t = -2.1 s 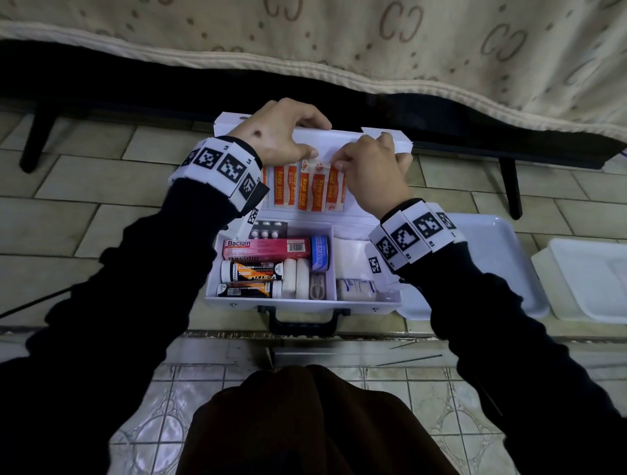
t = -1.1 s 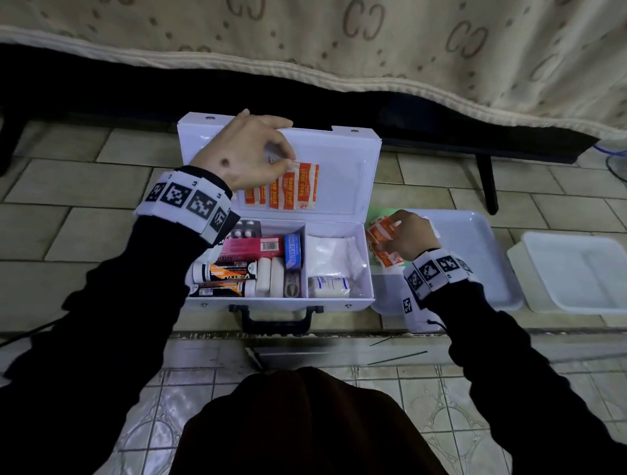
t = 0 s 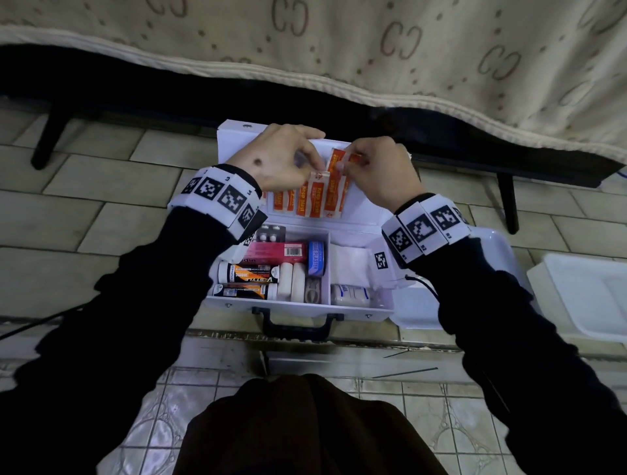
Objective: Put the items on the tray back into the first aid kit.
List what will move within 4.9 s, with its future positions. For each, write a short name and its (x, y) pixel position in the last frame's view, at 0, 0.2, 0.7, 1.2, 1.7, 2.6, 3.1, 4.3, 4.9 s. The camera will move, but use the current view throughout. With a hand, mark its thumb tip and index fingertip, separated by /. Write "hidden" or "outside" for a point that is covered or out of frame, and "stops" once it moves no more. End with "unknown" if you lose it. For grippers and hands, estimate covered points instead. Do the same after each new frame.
orange adhesive bandage strips: (339, 166) (335, 177) (327, 185) (325, 191) (332, 192) hidden hidden hidden hidden
orange adhesive bandage strips: hidden hidden hidden hidden hidden (407, 241) (429, 143) (343, 173) (341, 187)
left hand: (299, 158)/(325, 165) (299, 159)/(323, 165) (289, 152)/(309, 167) (294, 149)/(314, 164) (311, 153)/(318, 158) (319, 140)/(317, 165) (322, 119)/(317, 168) (323, 112)/(321, 171) (315, 153)/(317, 159)
right hand: (340, 160)/(342, 163) (343, 159)/(338, 178) (338, 159)/(326, 160) (326, 161)/(315, 162) (359, 177)/(340, 160) (407, 250)/(412, 235) (428, 148)/(421, 137) (345, 156)/(341, 150) (338, 161)/(340, 161)

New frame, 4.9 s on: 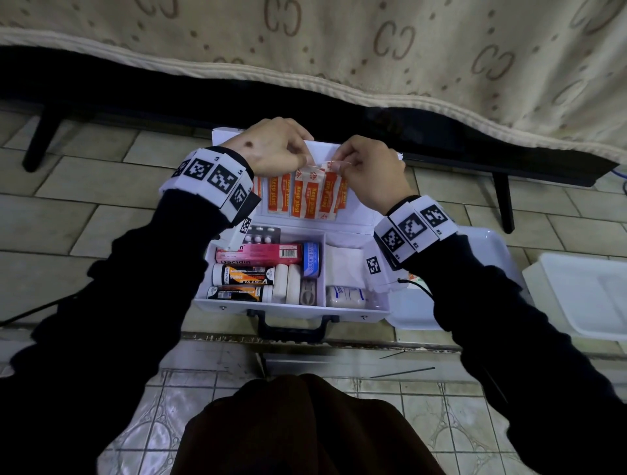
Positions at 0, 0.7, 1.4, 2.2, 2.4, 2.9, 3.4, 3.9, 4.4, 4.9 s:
orange adhesive bandage strips: hidden hidden hidden (404, 256) (405, 256) (423, 198) (410, 252) (395, 148) (354, 167) (340, 178)
left hand: (309, 153)/(312, 160) (309, 153)/(312, 160) (311, 154)/(312, 161) (307, 154)/(309, 162) (307, 154)/(308, 162) (321, 171)/(314, 169) (319, 169)/(315, 165) (308, 166)/(313, 165) (309, 167)/(316, 165) (304, 165)/(316, 160)
right hand: (332, 162)/(334, 161) (350, 166)/(333, 167) (340, 157)/(349, 192) (398, 272)/(394, 239) (401, 271)/(399, 248) (417, 185)/(421, 174) (411, 252)/(409, 246) (399, 125)/(392, 122) (353, 145)/(342, 142) (340, 154)/(327, 156)

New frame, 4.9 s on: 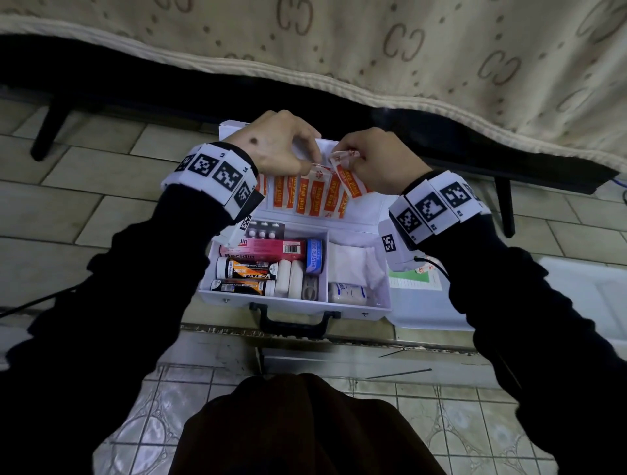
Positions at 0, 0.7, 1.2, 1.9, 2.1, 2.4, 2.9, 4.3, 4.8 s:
orange adhesive bandage strips: (347, 175) (348, 158) (337, 185) (335, 189) hidden hidden hidden hidden hidden
orange adhesive bandage strips: (419, 246) (419, 246) (419, 246) (419, 246) (419, 246) (419, 246) (419, 247) (371, 154) (353, 166)
left hand: (311, 162)/(323, 158) (323, 165)/(327, 162) (319, 160)/(323, 159) (321, 161)/(322, 157) (326, 164)/(329, 157) (329, 165)/(329, 161) (329, 163)/(328, 156) (324, 167)/(325, 162) (324, 172)/(327, 165)
right hand: (347, 153)/(334, 154) (353, 145)/(348, 137) (338, 160)/(332, 165) (345, 163)/(327, 158) (398, 152)/(385, 137) (433, 224)/(425, 218) (412, 251)/(417, 228) (379, 149)/(376, 140) (360, 159)/(354, 149)

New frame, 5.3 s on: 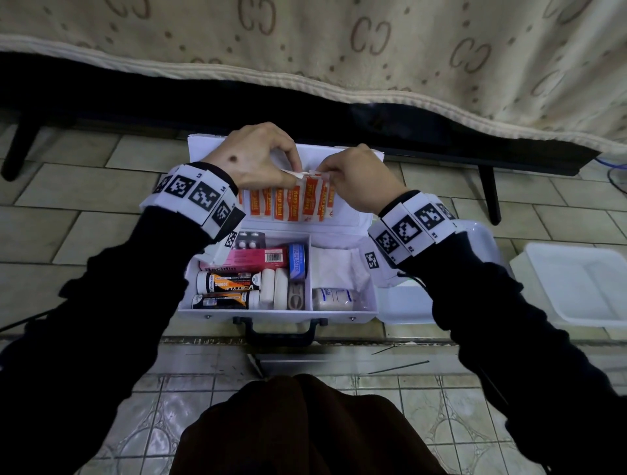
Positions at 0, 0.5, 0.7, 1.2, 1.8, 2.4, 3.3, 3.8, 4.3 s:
orange adhesive bandage strips: hidden hidden hidden hidden (407, 249) (335, 133) (302, 166) (300, 174) (313, 171)
white first aid kit case: (283, 232) (283, 217) stops
left hand: (297, 176)/(300, 170) (299, 156)/(296, 151) (298, 155)/(296, 151) (300, 156)/(296, 151) (302, 160)/(297, 154) (291, 160)/(293, 152) (285, 157)/(285, 156) (287, 156)/(295, 140) (295, 159)/(298, 149)
right hand: (326, 170)/(313, 174) (333, 166)/(315, 158) (328, 164)/(313, 159) (374, 150)/(369, 131) (409, 263)/(398, 233) (350, 125)/(341, 128) (314, 147)/(308, 147) (311, 149)/(300, 154) (343, 156)/(327, 155)

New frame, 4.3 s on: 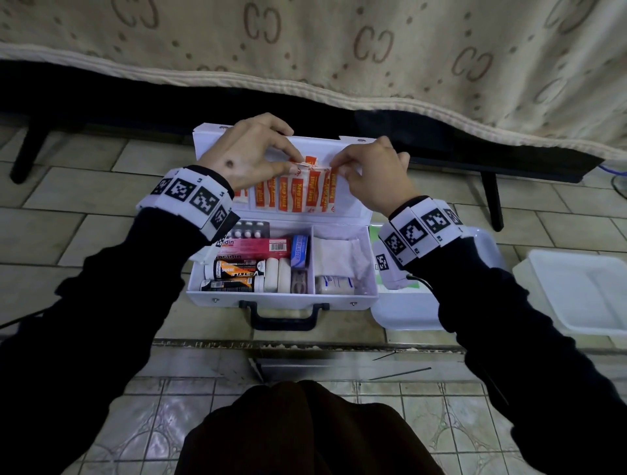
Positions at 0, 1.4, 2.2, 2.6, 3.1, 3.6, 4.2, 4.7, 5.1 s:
white alcohol pad packet: hidden (438, 245) (440, 247) (448, 254) (410, 161) (356, 161) (350, 165) (349, 181) (349, 191)
left hand: (298, 165)/(301, 155) (323, 164)/(318, 156) (327, 172)/(323, 158) (326, 170)/(325, 157) (333, 168)/(335, 158) (331, 168)/(341, 162) (329, 167)/(334, 158) stops
right hand: (346, 162)/(329, 161) (438, 193)/(431, 188) (435, 253)/(453, 239) (443, 261)/(456, 255) (409, 164)/(402, 151) (362, 151)/(348, 143) (356, 155)/(345, 149) (349, 161)/(342, 161) (360, 172)/(339, 180)

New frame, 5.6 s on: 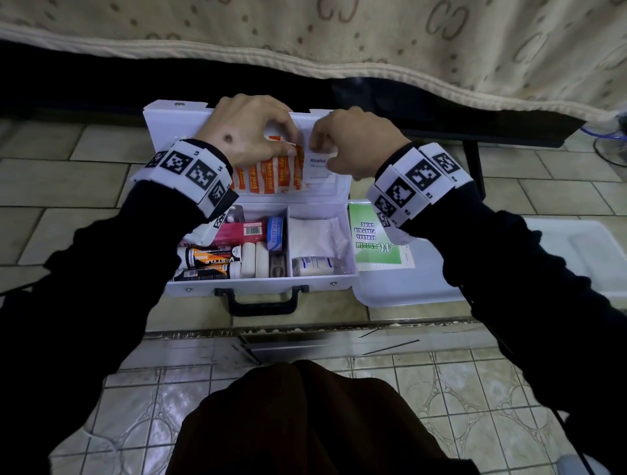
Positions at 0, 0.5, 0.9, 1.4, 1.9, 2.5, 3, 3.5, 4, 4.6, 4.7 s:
white alcohol pad packet: (424, 231) (424, 231) (424, 231) (424, 231) (424, 231) (424, 231) (424, 231) (428, 229) (404, 125) (319, 149) (318, 150)
right hand: (330, 155)/(313, 146) (316, 117)/(312, 159) (321, 155)/(312, 155) (321, 147)/(315, 148) (322, 147)/(313, 144) (339, 146)/(313, 139) (418, 213)/(432, 218) (418, 237)/(443, 235) (402, 127)/(399, 121) (326, 127)/(322, 117) (325, 124)/(322, 117)

